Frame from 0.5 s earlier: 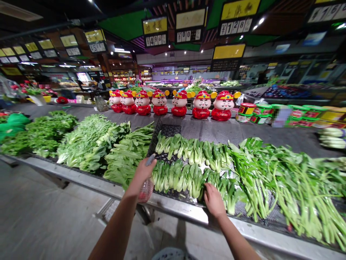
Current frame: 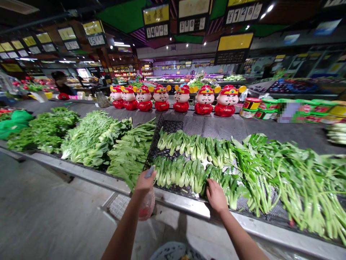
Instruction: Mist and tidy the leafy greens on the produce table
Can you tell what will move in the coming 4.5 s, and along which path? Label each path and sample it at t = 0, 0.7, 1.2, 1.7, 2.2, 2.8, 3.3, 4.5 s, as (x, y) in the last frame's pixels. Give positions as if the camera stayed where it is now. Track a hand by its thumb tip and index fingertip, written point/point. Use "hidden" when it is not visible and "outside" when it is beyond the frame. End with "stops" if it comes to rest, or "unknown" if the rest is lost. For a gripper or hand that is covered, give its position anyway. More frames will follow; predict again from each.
clear pink spray bottle with grey trigger: (146, 202) (142, 222) (147, 218) (150, 220) (161, 214) (163, 216) hidden (203, 236)
left hand: (156, 171)/(156, 173) (151, 187)/(148, 196) (157, 185)/(155, 191) (160, 186)/(159, 193) (171, 183)/(171, 180) (177, 187)/(178, 184) unknown
right hand: (209, 188)/(206, 179) (209, 187)/(206, 180) (209, 188)/(206, 180) (209, 187)/(206, 180) (209, 188)/(206, 180) (208, 187)/(206, 179) (219, 193)/(216, 182) (255, 201)/(249, 191)

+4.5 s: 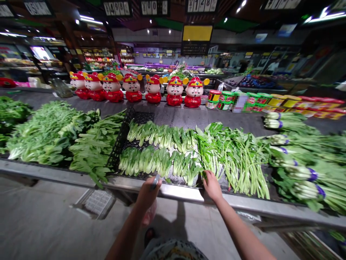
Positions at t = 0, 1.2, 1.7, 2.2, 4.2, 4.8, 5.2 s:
clear pink spray bottle with grey trigger: (150, 209) (178, 225) (181, 203) (176, 193) (190, 188) (195, 193) (194, 196)
left hand: (160, 180)/(157, 187) (184, 188)/(183, 187) (187, 172)/(184, 171) (181, 162)/(180, 165) (200, 159)/(196, 157) (205, 163)/(203, 166) (206, 166)/(202, 168)
right hand: (205, 177)/(203, 170) (219, 180)/(216, 174) stops

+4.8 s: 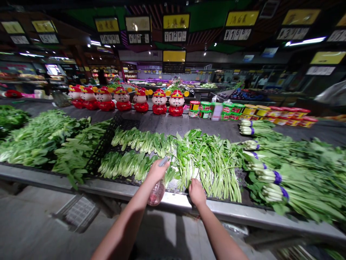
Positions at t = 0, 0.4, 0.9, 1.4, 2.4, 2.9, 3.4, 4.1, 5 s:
clear pink spray bottle with grey trigger: (156, 191) (154, 193) (149, 217) (148, 220) (146, 227) (153, 226) (153, 220) hidden (182, 189)
left hand: (169, 162)/(169, 166) (167, 164)/(167, 168) (165, 183)/(165, 186) unknown
right hand: (192, 184)/(190, 181) (192, 184)/(190, 180) (198, 182)/(197, 177) (201, 185)/(201, 181) (202, 186)/(201, 183) (202, 186)/(200, 183) (202, 186)/(201, 182) (201, 187)/(200, 184) (214, 189)/(211, 187)

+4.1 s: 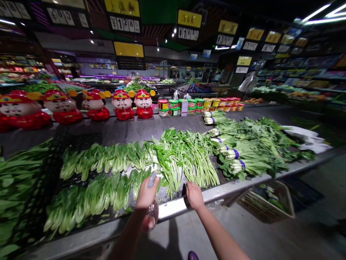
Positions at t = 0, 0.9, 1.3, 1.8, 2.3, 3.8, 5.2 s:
clear pink spray bottle with grey trigger: hidden (176, 202) (182, 201) (193, 202) (202, 198) (215, 202) (202, 232)
right hand: (189, 187)/(186, 183) (200, 183)/(197, 181) (205, 178)/(201, 176) (209, 175)/(208, 178) (211, 174)/(209, 178) stops

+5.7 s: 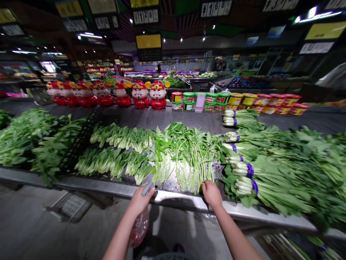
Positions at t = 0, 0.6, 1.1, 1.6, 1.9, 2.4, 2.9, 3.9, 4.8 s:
clear pink spray bottle with grey trigger: (139, 226) (131, 211) (119, 211) (107, 205) (107, 193) (104, 188) (98, 185) hidden (73, 222)
left hand: (155, 187)/(154, 186) (147, 175)/(149, 175) (139, 178)/(138, 183) (125, 173)/(125, 178) (123, 161)/(126, 166) (120, 157)/(123, 163) (114, 155)/(115, 160) unknown
right hand: (205, 183)/(203, 186) (204, 183)/(202, 181) (182, 182)/(180, 179) (164, 178)/(163, 175) (157, 173)/(156, 175) (157, 175)/(155, 173) (157, 175)/(156, 174) (157, 176)/(156, 175) (158, 176)/(158, 177)

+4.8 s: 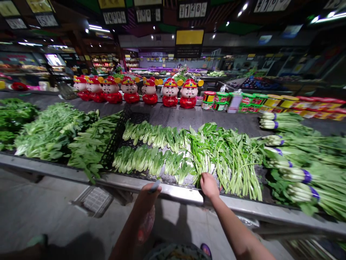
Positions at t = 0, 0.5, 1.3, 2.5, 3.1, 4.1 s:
clear pink spray bottle with grey trigger: (146, 222) (149, 203) (152, 177) (126, 171) (120, 173) (102, 174)
right hand: (202, 177)/(201, 177) (203, 177)/(202, 178) (203, 178)/(199, 175) (172, 169)/(169, 167) (172, 170)/(171, 169) (172, 171)/(172, 169)

